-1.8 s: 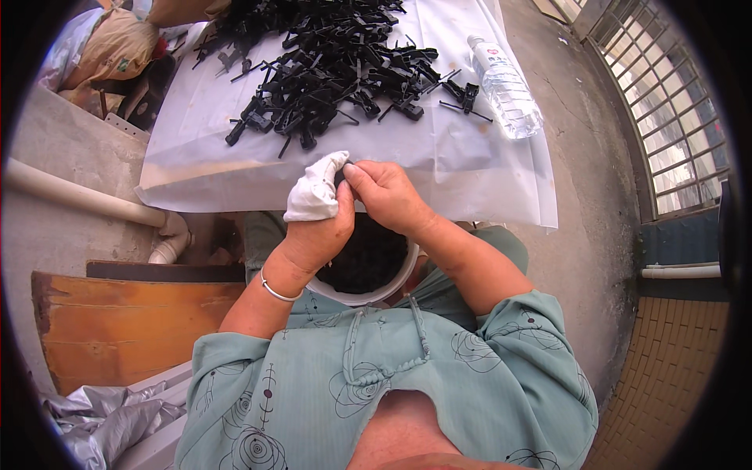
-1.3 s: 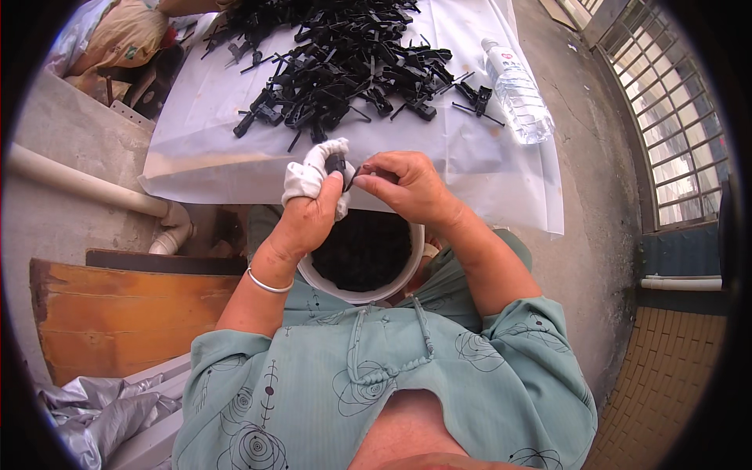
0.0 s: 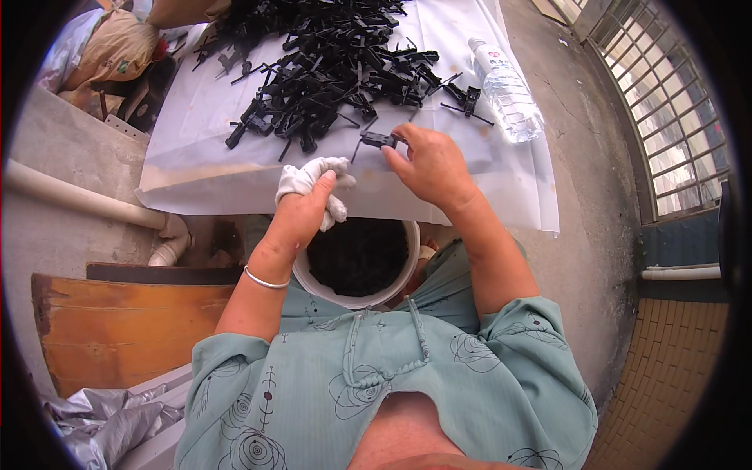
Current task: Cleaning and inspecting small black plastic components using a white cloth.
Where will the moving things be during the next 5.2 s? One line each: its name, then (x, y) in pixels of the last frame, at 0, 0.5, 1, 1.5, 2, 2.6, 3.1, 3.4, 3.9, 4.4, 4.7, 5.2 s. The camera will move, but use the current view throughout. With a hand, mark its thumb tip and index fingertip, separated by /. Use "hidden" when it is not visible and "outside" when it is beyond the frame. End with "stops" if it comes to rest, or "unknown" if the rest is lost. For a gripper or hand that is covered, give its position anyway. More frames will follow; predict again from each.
black plastic component: (377, 140) (358, 184) (351, 171) (337, 180) (323, 173) (341, 177) (314, 188) (286, 187) (283, 188) hidden hidden hidden
black plastic component: hidden hidden hidden hidden hidden hidden hidden hidden hidden hidden (369, 127) (370, 157)
left hand: (336, 174)/(349, 166) (346, 173)/(358, 164) (356, 185)/(354, 161) (343, 185)/(341, 162) (328, 179)/(332, 155) (343, 186)/(347, 164) (321, 197)/(324, 175) (297, 194)/(300, 172) (294, 196)/(297, 175) (317, 218)/(316, 189) (291, 187)/(298, 175) (322, 158)/(337, 153)
right hand: (388, 150)/(396, 136) (375, 180)/(358, 155) (358, 165)/(368, 174) (343, 171)/(349, 190) (351, 183)/(355, 173) (346, 179)/(353, 194) (322, 188)/(329, 202) (300, 188)/(312, 203) (296, 188)/(309, 205) (308, 154)/(329, 147) (361, 132)/(380, 136) (383, 138)/(391, 159)

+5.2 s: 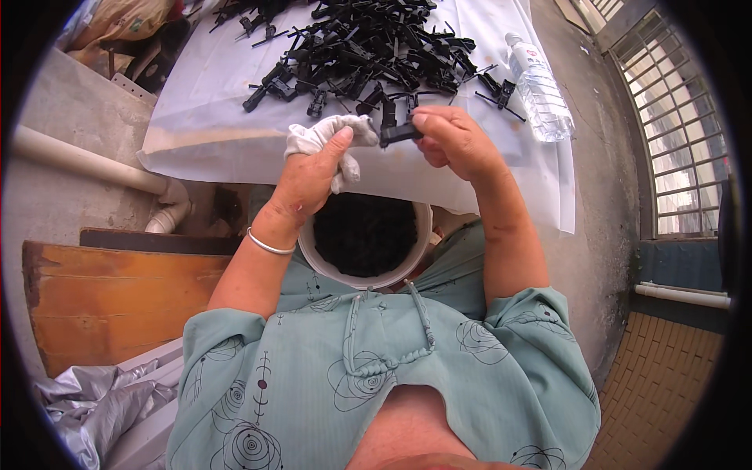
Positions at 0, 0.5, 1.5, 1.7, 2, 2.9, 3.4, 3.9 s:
black plastic component: (399, 133) (365, 132) (350, 159) (346, 161) (335, 147) (345, 159) hidden hidden
black plastic component: (389, 113) (389, 113) (389, 113) (389, 113) (389, 113) (389, 113) (386, 100) (367, 121)
left hand: (349, 128)/(364, 125) (357, 139)/(361, 120) (350, 171)/(352, 144) (348, 172)/(347, 146) (339, 152)/(337, 131) (351, 169)/(356, 147) (377, 176)/(375, 157) (362, 123)/(356, 108)
right hand: (415, 115)/(420, 138) (354, 174)/(360, 146) (352, 157)/(355, 174) (349, 161)/(352, 175) (367, 172)/(367, 165) (353, 160)/(358, 173) (408, 98)/(420, 106) (375, 147)/(389, 147)

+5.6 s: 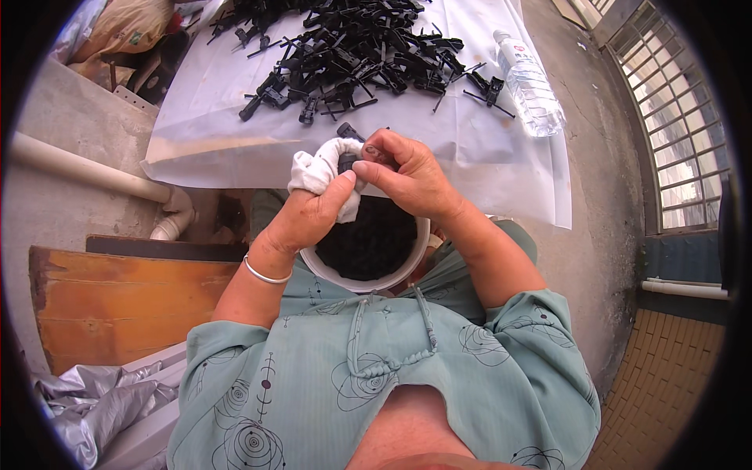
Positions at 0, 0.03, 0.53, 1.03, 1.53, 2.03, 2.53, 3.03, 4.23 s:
black plastic component: (349, 133) (349, 133) (349, 133) (343, 134) (370, 172) (354, 161) (334, 164) (341, 176) hidden
left hand: (352, 176)/(365, 155) (353, 175)/(364, 154) (344, 183)/(351, 165) (323, 163)/(336, 161) (358, 167)/(362, 149) (356, 171)/(355, 148) (341, 172)/(338, 152) (346, 187)/(357, 169) (343, 238)/(351, 228)
right hand: (357, 169)/(363, 164) (358, 168)/(365, 165) (348, 174)/(357, 184) (375, 158)/(371, 146) (359, 156)/(375, 158) (358, 162)/(361, 176) (361, 171)/(363, 175) (354, 174)/(363, 177) (353, 194)/(369, 202)

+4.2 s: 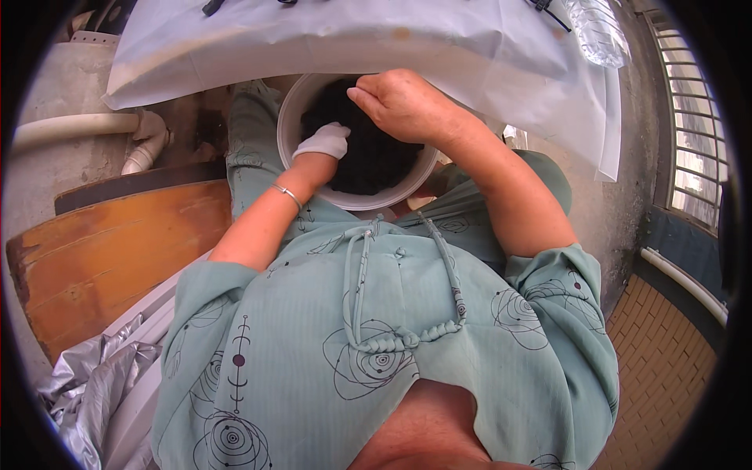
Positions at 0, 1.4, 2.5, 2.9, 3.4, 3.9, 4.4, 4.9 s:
black plastic component: hidden (349, 74) (351, 58) (320, 31) (331, 45) (344, 48) hidden hidden
left hand: (337, 145)/(347, 133) (325, 69)/(336, 62) (357, 72)/(353, 37) (338, 40)/(331, 10) (336, 54)/(348, 27) (348, 62)/(354, 35) (339, 43)/(336, 16) outside
right hand: (353, 91)/(372, 101) (355, 65)/(345, 50) (355, 53)/(357, 78) (369, 67)/(372, 60) (354, 58)/(366, 65) (350, 54)/(359, 70) (386, 3)/(397, 1) outside

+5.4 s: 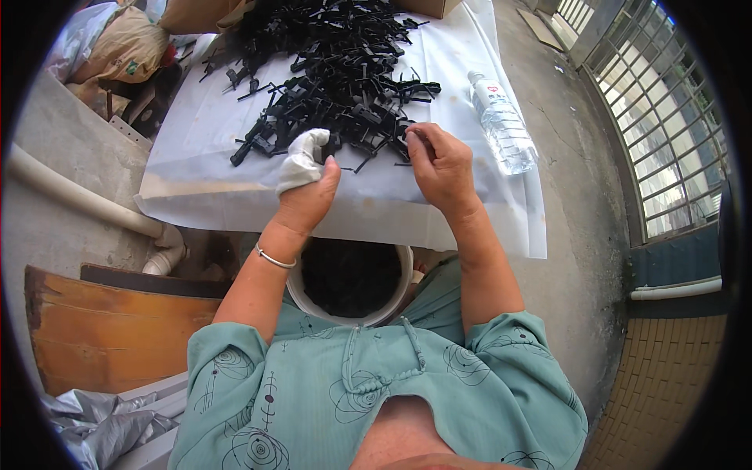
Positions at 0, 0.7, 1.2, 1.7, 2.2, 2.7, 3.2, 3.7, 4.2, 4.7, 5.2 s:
black plastic component: (416, 143) (416, 151) (416, 151) (416, 151) (416, 151) (416, 151) (416, 151) (416, 151) (409, 150) (379, 182) (372, 186)
black plastic component: (328, 152) (377, 188) (368, 186) (370, 192) (353, 182) (365, 196) (363, 198) hidden hidden hidden hidden
left hand: (333, 154)/(332, 136) (373, 195)/(371, 174) (364, 196)/(362, 176) (367, 207)/(363, 179) (356, 191)/(351, 170) (361, 207)/(372, 186) (361, 208)/(365, 185) (380, 200)/(374, 178) (374, 194)/(369, 173) (374, 198)/(376, 174) (371, 203)/(372, 178)
right hand: (403, 141)/(405, 131) (368, 173)/(382, 176) (376, 193)/(372, 200) (368, 195)/(375, 204) (375, 199)/(378, 199) (371, 200)/(377, 204) (362, 202)/(367, 211) (400, 179)/(398, 172) (430, 176)/(430, 168) (378, 202)/(386, 196) (376, 199)/(378, 206)

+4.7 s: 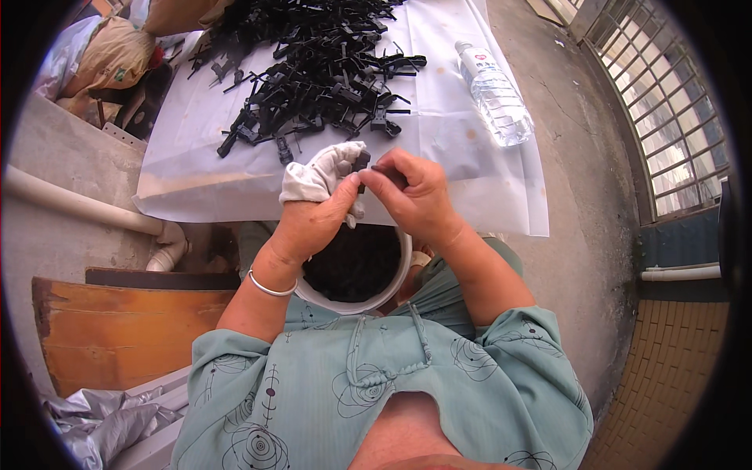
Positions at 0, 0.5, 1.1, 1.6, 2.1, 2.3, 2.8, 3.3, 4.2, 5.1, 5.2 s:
black plastic component: (361, 161) (354, 166) (341, 163) (348, 175) (345, 176) (339, 175) (335, 175) hidden hidden hidden hidden
black plastic component: (387, 126) (387, 126) (387, 126) (387, 126) (387, 126) (387, 126) (387, 126) (387, 112) (358, 177) (326, 157) (339, 168)
left hand: (358, 178)/(360, 154) (355, 184)/(356, 158) (353, 175)/(346, 146) (354, 189)/(367, 163) (352, 188)/(356, 166) (345, 187)/(350, 166) (340, 188)/(344, 165) (349, 177)/(353, 149) (351, 173)/(356, 157) (336, 166)/(338, 141) (342, 175)/(348, 148)
right hand: (364, 182)/(372, 175) (361, 179)/(365, 187) (364, 175)/(365, 182) (362, 180)/(370, 178) (352, 177)/(357, 186) (348, 174)/(354, 183) (341, 179)/(354, 189) (383, 121)/(391, 108) (354, 178)/(365, 168) (365, 181)/(367, 172) (360, 181)/(365, 176)

